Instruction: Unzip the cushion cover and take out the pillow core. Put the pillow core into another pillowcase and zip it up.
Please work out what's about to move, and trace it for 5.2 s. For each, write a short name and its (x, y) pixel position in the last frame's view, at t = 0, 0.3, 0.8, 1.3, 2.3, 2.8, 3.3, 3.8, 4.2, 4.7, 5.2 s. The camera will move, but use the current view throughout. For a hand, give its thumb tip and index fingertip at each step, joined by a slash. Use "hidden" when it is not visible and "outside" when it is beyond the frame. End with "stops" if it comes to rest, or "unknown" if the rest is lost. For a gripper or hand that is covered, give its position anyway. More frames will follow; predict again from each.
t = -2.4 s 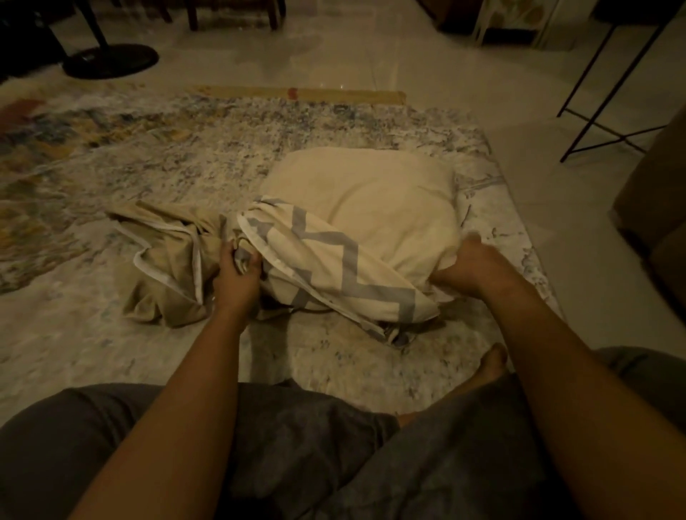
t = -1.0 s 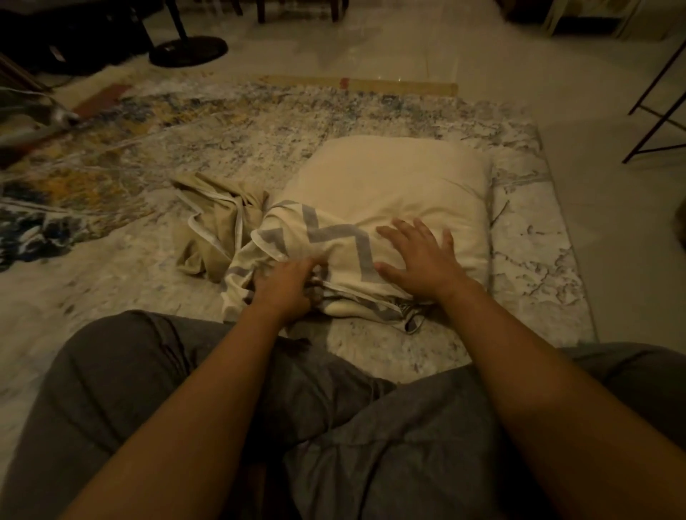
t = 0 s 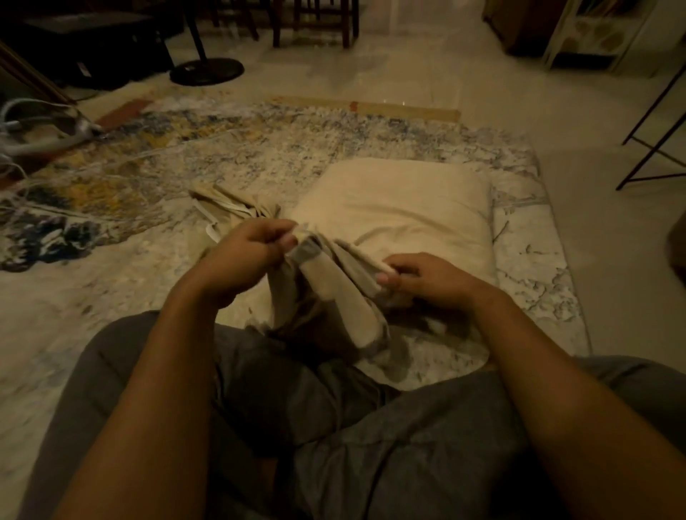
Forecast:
grey and white chevron cushion cover: (322, 295) (314, 237) (357, 253) (408, 215) outside outside (549, 316) (588, 329) (618, 342) (638, 340) (638, 340)
left hand: (292, 238)/(308, 251) (278, 158)/(289, 171) (358, 141)/(350, 144) (456, 26)/(434, 24) (650, 122)/(679, 95) (663, 183)/outside (524, 277)/(518, 260) (535, 281)/(534, 254) (512, 312)/(525, 287) (360, 244)/(348, 217) (332, 244)/(314, 218)
right hand: (374, 275)/(377, 285) (389, 220)/(393, 234) (486, 158)/(469, 167) (511, 155)/(487, 133) outside outside (640, 267)/(655, 268) (574, 305)/(594, 291) (608, 317)/(620, 305) (446, 226)/(465, 217) (439, 243)/(474, 227)

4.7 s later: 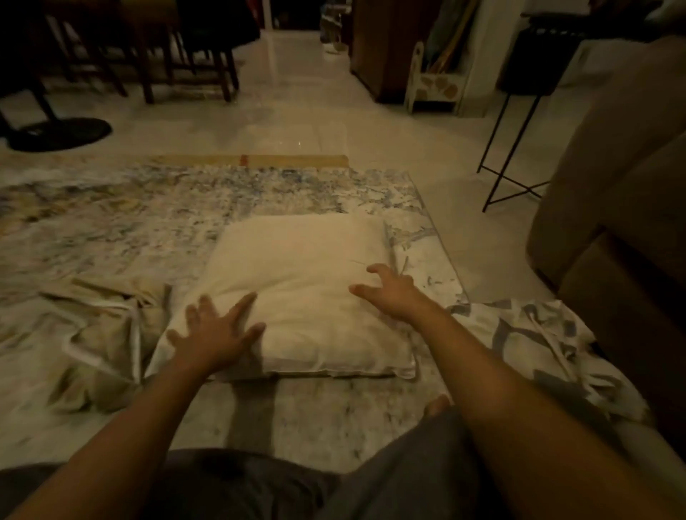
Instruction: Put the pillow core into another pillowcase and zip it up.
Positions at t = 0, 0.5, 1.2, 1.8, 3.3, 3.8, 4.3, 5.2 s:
cream pillow core: (300, 287) (305, 292) (309, 349) (308, 356) (319, 332) stops
tan zippered pillowcase: (105, 341) (105, 341) (105, 341) (105, 341) (110, 276) (204, 265) (233, 190) (324, 227)
left hand: (267, 321)/(250, 291) (236, 325)/(212, 298) (211, 377)/(196, 346) (198, 358)/(198, 328) (58, 316)/(57, 285) (115, 309)/(112, 312) (154, 132)/(146, 124) (315, 242)/(314, 231)
right hand: (351, 286)/(368, 270) (350, 301)/(379, 275) (376, 348)/(382, 313) (308, 325)/(308, 304) (116, 191)/(129, 192) (287, 156)/(258, 163) (356, 142)/(337, 135) (386, 233)/(388, 237)

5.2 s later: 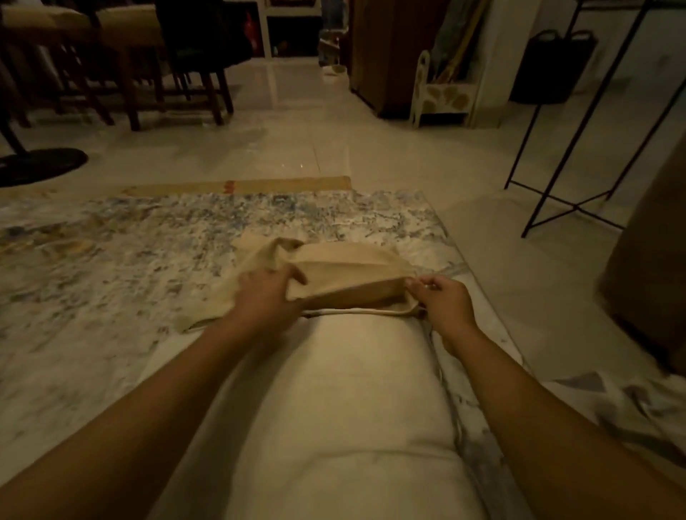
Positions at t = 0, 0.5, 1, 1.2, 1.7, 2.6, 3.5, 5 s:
cream pillow core: (322, 423) (320, 439) (322, 448) (321, 448) (321, 452) (314, 446) (249, 466) (243, 502)
tan zippered pillowcase: (316, 277) (324, 278) (328, 280) (327, 281) (328, 282) (338, 284) (293, 289) (260, 302)
left hand: (303, 299)/(301, 283) (389, 348)/(381, 350) (384, 349)/(375, 350) (376, 339)/(370, 340) (359, 308)/(358, 314) (318, 301)/(305, 284) (177, 337)/(187, 325) (148, 395)/(153, 390)
right hand: (405, 280)/(408, 286) (423, 284)/(429, 284) (418, 301)/(430, 303) (417, 297)/(426, 305) (419, 325)/(429, 319) (411, 351)/(415, 346) (196, 359)/(216, 327) (229, 346)/(223, 335)

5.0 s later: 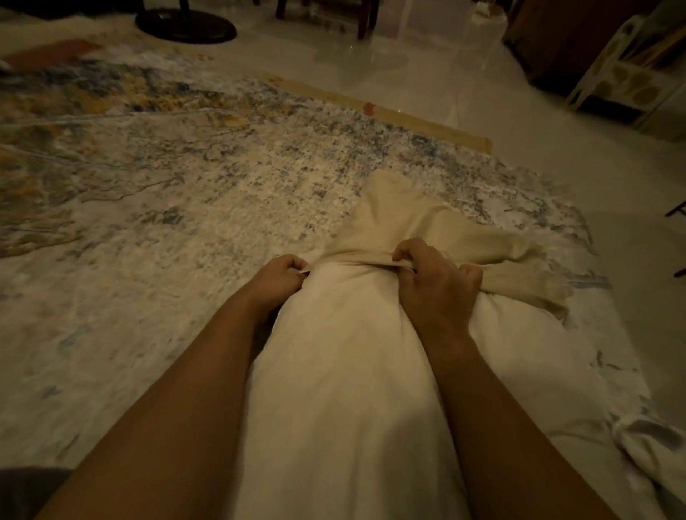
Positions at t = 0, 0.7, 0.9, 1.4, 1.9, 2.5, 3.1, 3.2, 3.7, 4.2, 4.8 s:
cream pillow core: (375, 397) (403, 390) (399, 394) (403, 401) (449, 421) (445, 425) (437, 434) (435, 431) (422, 432) (411, 440) (401, 426)
tan zippered pillowcase: (434, 238) (461, 239) (461, 240) (442, 243) (453, 248) (490, 266) (499, 271) (498, 267) (471, 260) (451, 266) (430, 257)
left hand: (306, 278)/(310, 276) (334, 242)/(337, 242) (343, 239)/(345, 240) (356, 260)/(342, 264) (502, 305)/(498, 274) (547, 318)/(533, 304) (498, 313)/(501, 306) (480, 302)/(477, 291) (355, 266)/(347, 258) (334, 290)/(344, 285) (300, 285)/(313, 297)
right hand: (403, 266)/(401, 254) (389, 258)/(394, 232) (345, 260)/(381, 232) (420, 281)/(438, 267) (542, 326)/(538, 314) (556, 348)/(565, 359) (536, 344)/(551, 358) (547, 343)/(554, 351) (475, 317)/(485, 297) (495, 323)/(506, 321) (359, 321)/(384, 276)

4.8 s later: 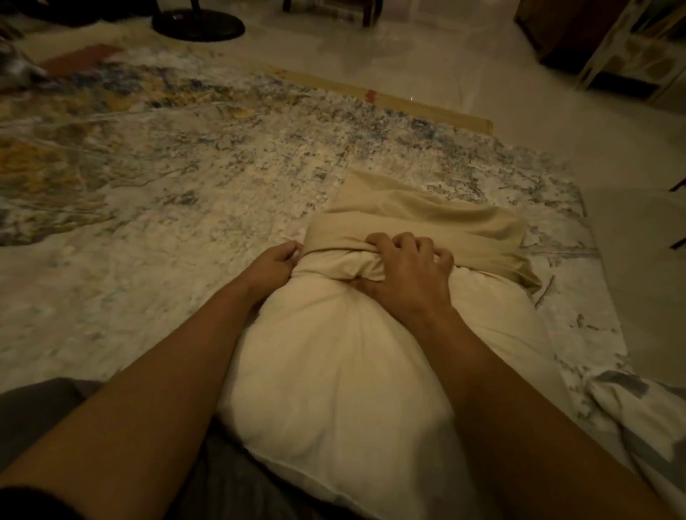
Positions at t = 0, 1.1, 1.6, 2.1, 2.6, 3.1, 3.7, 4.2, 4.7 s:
cream pillow core: (386, 370) (401, 370) (473, 332) outside (398, 429) (396, 419) (388, 415) stops
tan zippered pillowcase: (413, 225) (411, 225) (425, 161) outside (290, 266) (274, 262) (241, 257) (216, 266) (244, 276)
left hand: (300, 253)/(311, 263) (324, 258)/(330, 253) (372, 280)/(374, 250) outside (209, 325)/(170, 272) (225, 262)/(229, 258) (175, 275)/(119, 259) (238, 288)/(227, 288) (233, 342)/(229, 324)
right hand: (349, 280)/(372, 242) (477, 280)/(507, 266) (533, 155)/(559, 89) (370, 198)/(334, 119) (294, 447)/(308, 364) (304, 426)/(311, 363) (299, 412)/(305, 360) (272, 435)/(277, 365) (274, 426)/(281, 355)

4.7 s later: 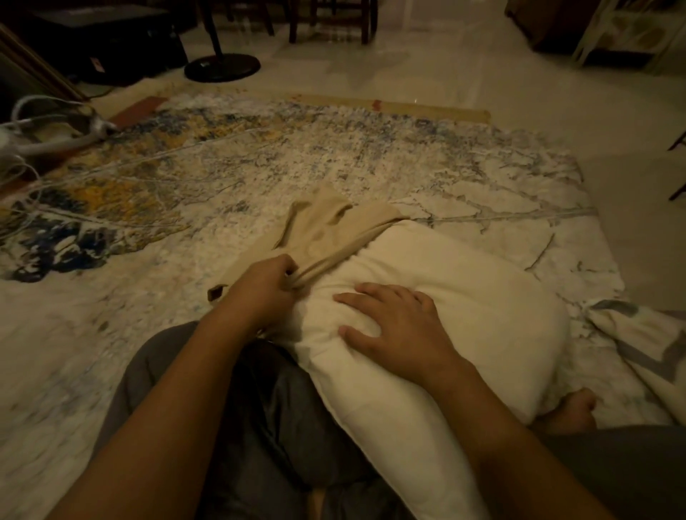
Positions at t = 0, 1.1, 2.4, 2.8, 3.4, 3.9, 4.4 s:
cream pillow core: (423, 338) (429, 334) (516, 339) (498, 336) (495, 340) (493, 342) (462, 336)
tan zippered pillowcase: (305, 241) (306, 242) (427, 228) (431, 228) (454, 235) stops
left hand: (303, 287)/(299, 276) (367, 259)/(357, 240) (532, 236)/(539, 237) (545, 244)/(534, 249) (558, 259)/(548, 266) (526, 268)/(515, 257) (473, 261)/(470, 257)
right hand: (341, 326)/(338, 288) (389, 276)/(383, 265) (557, 263)/(561, 246) (542, 259)/(551, 248) (567, 272)/(556, 267) (568, 273)/(555, 259) (532, 289)/(524, 271)

